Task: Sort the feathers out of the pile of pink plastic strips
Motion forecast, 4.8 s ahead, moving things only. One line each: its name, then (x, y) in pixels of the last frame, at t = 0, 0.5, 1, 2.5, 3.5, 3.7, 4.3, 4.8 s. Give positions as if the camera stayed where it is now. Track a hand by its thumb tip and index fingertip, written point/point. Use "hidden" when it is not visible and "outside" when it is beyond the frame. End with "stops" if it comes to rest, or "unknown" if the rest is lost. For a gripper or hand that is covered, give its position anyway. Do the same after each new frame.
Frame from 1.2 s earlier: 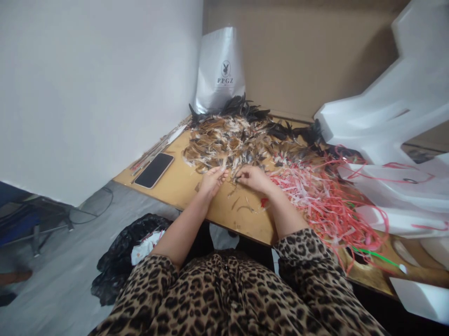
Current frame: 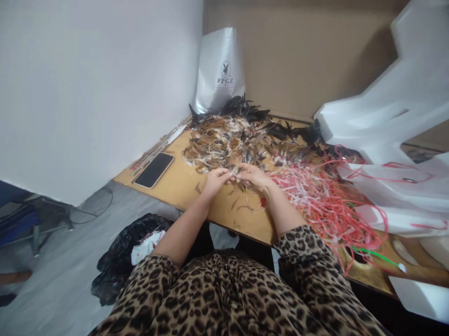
right hand: (237, 176)/(233, 169) (239, 177)/(233, 170) (248, 165)/(246, 159) (250, 159)/(250, 154) (234, 168)/(236, 171) (234, 168)/(237, 172) (238, 164)/(241, 163) (240, 162)/(241, 166)

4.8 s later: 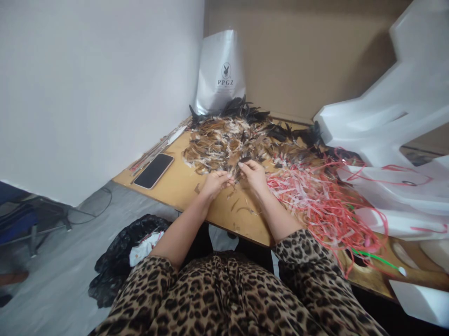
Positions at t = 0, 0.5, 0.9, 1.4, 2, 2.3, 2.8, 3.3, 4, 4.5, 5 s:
right hand: (240, 164)/(241, 167) (239, 167)/(240, 168) (238, 167)/(239, 168) (238, 167)/(239, 167) (233, 170)/(234, 173) (233, 171)/(234, 174) (232, 172)/(234, 176) (233, 171)/(232, 171) (229, 178)/(229, 168) (250, 165)/(249, 166) (233, 185)/(232, 183)

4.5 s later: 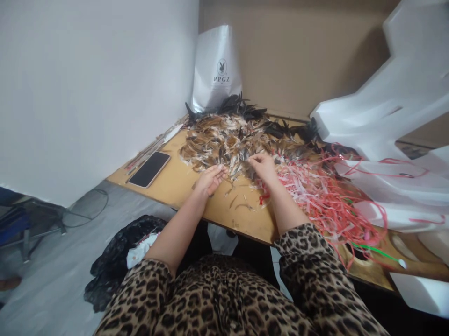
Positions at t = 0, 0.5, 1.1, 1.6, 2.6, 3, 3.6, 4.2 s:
small bunch of brown feathers: (223, 161) (225, 164) (231, 162) (237, 157) (237, 160) (237, 161) (229, 155) (231, 155)
grey-brown feather: hidden (229, 171) (241, 160) (243, 156) hidden hidden hidden hidden
left hand: (222, 168)/(222, 167) (223, 169)/(223, 169) (227, 168)/(227, 167) (239, 160)/(239, 162) (238, 165)/(239, 165) (238, 167)/(238, 166) (230, 160)/(229, 161) (231, 161)/(230, 162)
right hand: (248, 160)/(247, 162) (231, 181)/(229, 180) (248, 161)/(248, 160) (248, 162)/(246, 162) (240, 163)/(240, 164) (239, 163)/(241, 164) (242, 169)/(241, 169) (236, 171)/(232, 169)

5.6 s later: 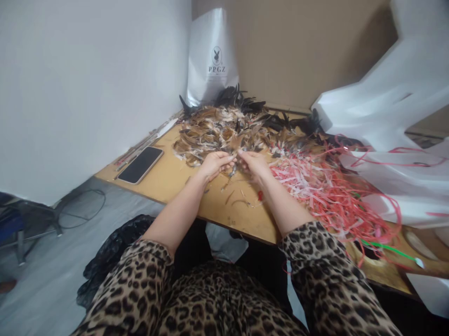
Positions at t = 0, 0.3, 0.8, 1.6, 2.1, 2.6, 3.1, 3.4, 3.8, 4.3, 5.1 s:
right hand: (238, 150)/(240, 159) (237, 154)/(241, 159) (237, 152)/(242, 159) (235, 154)/(237, 159) (234, 155)/(236, 158) (240, 161)/(240, 161) (236, 164)/(234, 164) (243, 157)/(239, 156) (236, 160)/(234, 160) (236, 156)/(233, 158) (238, 154)/(242, 157)

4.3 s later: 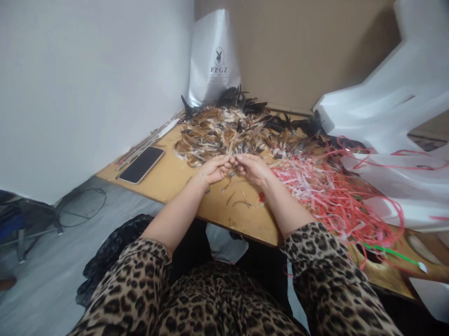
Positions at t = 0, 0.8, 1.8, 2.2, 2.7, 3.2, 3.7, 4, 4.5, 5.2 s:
small bunch of brown feathers: (232, 150) (235, 152) (234, 154) (230, 148) (228, 146) (229, 147) (228, 147) (231, 148) (235, 153) (239, 157)
left hand: (230, 159)/(231, 158) (234, 161)/(237, 160) (236, 160)/(235, 162) (230, 155)/(231, 158) (228, 154)/(228, 155) (229, 155)/(229, 155) (227, 155)/(229, 154) (229, 158)/(232, 156) (233, 161)/(234, 160) (236, 165)/(239, 164)
right hand: (238, 157)/(235, 159) (240, 155)/(243, 158) (238, 156)/(239, 158) (241, 167)/(238, 167) (243, 161)/(242, 164) (242, 163)/(244, 164) (247, 154)/(246, 154) (244, 151)/(245, 152) (241, 150)/(241, 150) (244, 149)/(245, 150)

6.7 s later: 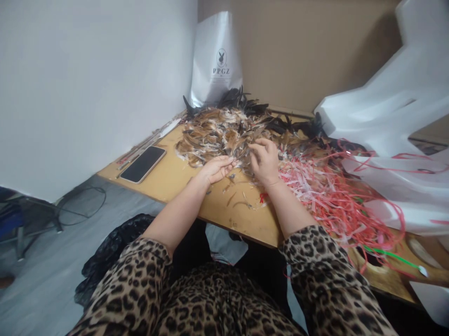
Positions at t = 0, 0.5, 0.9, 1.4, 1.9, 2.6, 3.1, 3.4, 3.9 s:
small dark feather: (248, 146) (237, 153) (240, 154) (238, 154) hidden hidden hidden hidden hidden
right hand: (253, 154)/(250, 147) (238, 156)/(240, 159) (242, 154)/(245, 158) (239, 156)/(237, 160) (241, 156)/(242, 158) (238, 156)/(239, 158) (238, 180)/(247, 182) (237, 186)/(241, 187) (237, 183)/(242, 185)

